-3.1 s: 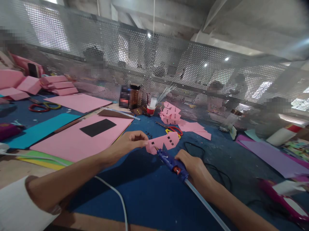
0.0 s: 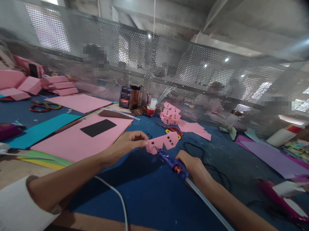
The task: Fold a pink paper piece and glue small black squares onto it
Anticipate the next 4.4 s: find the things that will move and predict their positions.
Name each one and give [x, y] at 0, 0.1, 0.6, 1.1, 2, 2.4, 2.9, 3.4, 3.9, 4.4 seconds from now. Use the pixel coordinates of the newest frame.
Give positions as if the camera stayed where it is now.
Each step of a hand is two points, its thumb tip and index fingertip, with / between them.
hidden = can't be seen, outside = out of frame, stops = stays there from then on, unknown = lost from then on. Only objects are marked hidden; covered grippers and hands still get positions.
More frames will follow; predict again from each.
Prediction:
pink folded paper piece with black squares: [162, 141] [162, 141] [161, 140] [147, 121] [148, 122] [149, 122] [149, 122] [149, 121] [152, 125] [159, 135]
blue hot glue gun: [174, 164] [174, 164] [175, 162] [178, 155] [173, 157] [172, 157] [172, 156] [172, 156] [177, 154] [178, 157]
left hand: [148, 143]/[149, 144] [148, 142]/[149, 144] [148, 141]/[148, 142] [137, 127]/[137, 128] [138, 127]/[138, 128] [138, 128]/[138, 129] [139, 128]/[139, 129] [139, 128]/[139, 128] [141, 130]/[141, 132] [147, 137]/[147, 138]
right hand: [180, 169]/[178, 167] [180, 169]/[178, 166] [179, 166]/[176, 163] [173, 161]/[177, 164] [171, 164]/[173, 169] [171, 164]/[174, 170] [170, 165]/[173, 168] [170, 164]/[173, 167] stops

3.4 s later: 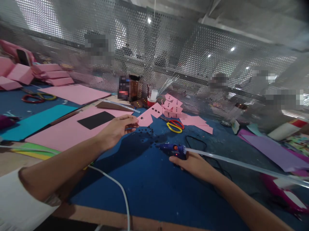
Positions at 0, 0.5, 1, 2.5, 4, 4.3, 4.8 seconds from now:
pink folded paper piece with black squares: [150, 114] [153, 117] [160, 128] [163, 134] [162, 131] stops
blue hot glue gun: [174, 150] [179, 147] [180, 151] [176, 158] stops
left hand: [139, 120]/[139, 120] [141, 122]/[141, 125] [148, 130]/[148, 131] [149, 135]/[149, 135] [148, 132]/[147, 133] stops
right hand: [172, 158]/[174, 160] [174, 156]/[176, 159] [175, 158]/[180, 159] [181, 161]/[176, 158] stops

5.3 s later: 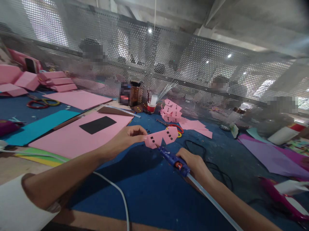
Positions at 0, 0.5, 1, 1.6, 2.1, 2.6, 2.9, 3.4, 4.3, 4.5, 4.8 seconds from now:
pink folded paper piece with black squares: [161, 136] [161, 136] [161, 137] [162, 136] [162, 136] [162, 136] [161, 136] [160, 133] [146, 117] stops
blue hot glue gun: [175, 162] [174, 162] [174, 162] [174, 161] [174, 162] [174, 162] [178, 159] [177, 159] [172, 156] [169, 156] [168, 156]
small black square: [154, 141] [154, 141] [153, 141] [153, 141] [153, 141] [153, 141] [153, 140] [152, 138] [142, 122] stops
left hand: [148, 137]/[148, 138] [147, 137]/[147, 138] [148, 137]/[147, 138] [149, 137]/[148, 139] [148, 137]/[147, 138] [148, 136]/[148, 138] [149, 136]/[148, 138] [148, 135]/[147, 137] [136, 123]/[136, 124] stops
right hand: [180, 165]/[177, 164] [181, 166]/[177, 165] [182, 167]/[178, 165] [180, 165]/[179, 165] [181, 165]/[179, 164] [182, 167]/[179, 164] [179, 163]/[178, 161] [178, 165]/[176, 161] [170, 163]/[173, 165] [168, 164]/[171, 165] [167, 164]/[170, 165]

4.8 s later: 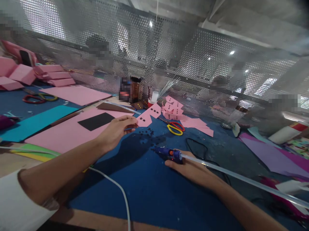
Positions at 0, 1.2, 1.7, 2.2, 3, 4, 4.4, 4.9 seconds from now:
pink folded paper piece with black squares: [149, 114] [150, 115] [155, 121] [160, 129] [161, 130] stops
blue hot glue gun: [169, 155] [171, 154] [180, 153] [179, 155] [177, 156] [177, 155] [177, 157] [175, 157]
small black square: [144, 120] [145, 121] [148, 127] [153, 135] stops
left hand: [137, 120]/[138, 122] [137, 121]/[139, 123] [143, 125]/[143, 128] [147, 132]/[148, 133] stops
right hand: [168, 162]/[171, 163] [169, 161]/[174, 164] [174, 160]/[178, 162] [174, 160]/[178, 160] [173, 159]/[176, 158] [174, 159]/[176, 157] [173, 160]/[175, 158] [172, 162]/[174, 159]

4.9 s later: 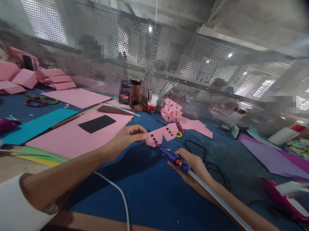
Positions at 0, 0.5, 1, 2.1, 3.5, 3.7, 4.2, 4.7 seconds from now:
pink folded paper piece with black squares: [162, 133] [162, 133] [162, 133] [156, 126] [152, 127] [152, 126] [154, 128] [153, 129]
blue hot glue gun: [175, 159] [176, 157] [176, 158] [208, 141] [213, 142] [215, 144] [215, 147] [216, 148]
left hand: [148, 135]/[149, 137] [149, 135]/[149, 136] [149, 135]/[148, 137] [143, 129]/[144, 129] [141, 128]/[139, 127] [140, 127]/[138, 126] [141, 127]/[140, 127] [141, 129]/[139, 128]
right hand: [171, 164]/[174, 161] [172, 161]/[175, 159] [172, 161]/[175, 160] [212, 149]/[212, 143] [216, 147]/[216, 142] [218, 149]/[217, 143] [220, 153]/[218, 146] [221, 155]/[220, 149]

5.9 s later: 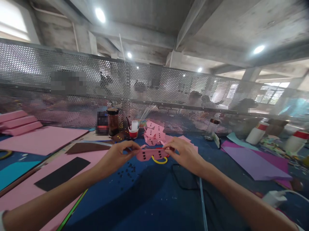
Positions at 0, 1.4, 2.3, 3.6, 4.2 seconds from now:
pink folded paper piece with black squares: [152, 153] [155, 127] [156, 125] [150, 128] [145, 130]
left hand: [139, 150]/[141, 151] [131, 149]/[134, 145] [132, 149]/[135, 147] [91, 162]/[94, 154] [64, 175]/[61, 164]
right hand: [168, 149]/[164, 150] [163, 126]/[163, 124] [164, 125]/[165, 122] [160, 128]/[158, 129] [125, 161]/[123, 162]

